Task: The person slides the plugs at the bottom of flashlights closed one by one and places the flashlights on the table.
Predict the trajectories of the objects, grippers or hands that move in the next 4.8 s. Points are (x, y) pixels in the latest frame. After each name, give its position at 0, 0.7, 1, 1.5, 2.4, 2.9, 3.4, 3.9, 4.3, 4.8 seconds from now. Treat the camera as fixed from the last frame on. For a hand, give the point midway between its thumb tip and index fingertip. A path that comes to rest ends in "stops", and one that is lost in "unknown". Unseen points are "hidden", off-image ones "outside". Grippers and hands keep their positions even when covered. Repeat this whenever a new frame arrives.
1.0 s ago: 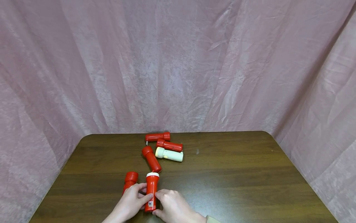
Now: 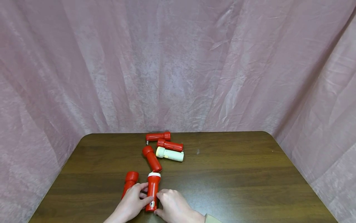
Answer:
left hand: (151, 189) (150, 189) (150, 189) (149, 187) (144, 172) (145, 163) (146, 158) (145, 155) stops
right hand: (155, 208) (155, 207) (155, 207) (154, 202) (156, 186) (159, 178) (158, 169) (158, 165) stops

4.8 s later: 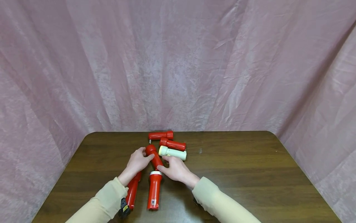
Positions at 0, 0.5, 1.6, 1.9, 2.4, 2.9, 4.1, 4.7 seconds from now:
all-red flashlight: (155, 157) (154, 157) (153, 153) (152, 150) (152, 146) (154, 145) (159, 155) (161, 156)
left hand: (148, 151) (148, 153) (147, 148) (145, 145) (145, 141) (147, 142) (153, 148) (156, 151)
right hand: (159, 162) (156, 164) (153, 158) (154, 155) (154, 152) (156, 153) (161, 165) (167, 167)

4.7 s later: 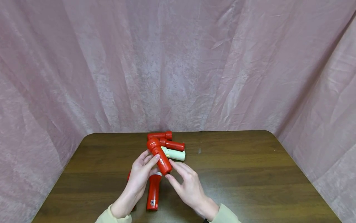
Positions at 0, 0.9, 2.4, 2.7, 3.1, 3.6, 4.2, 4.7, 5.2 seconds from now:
all-red flashlight: (160, 157) (164, 163) (164, 172) (163, 172) (165, 171) stops
left hand: (155, 151) (161, 160) (161, 169) (161, 169) (163, 168) (163, 169) (165, 170) stops
right hand: (166, 167) (168, 175) (167, 185) stops

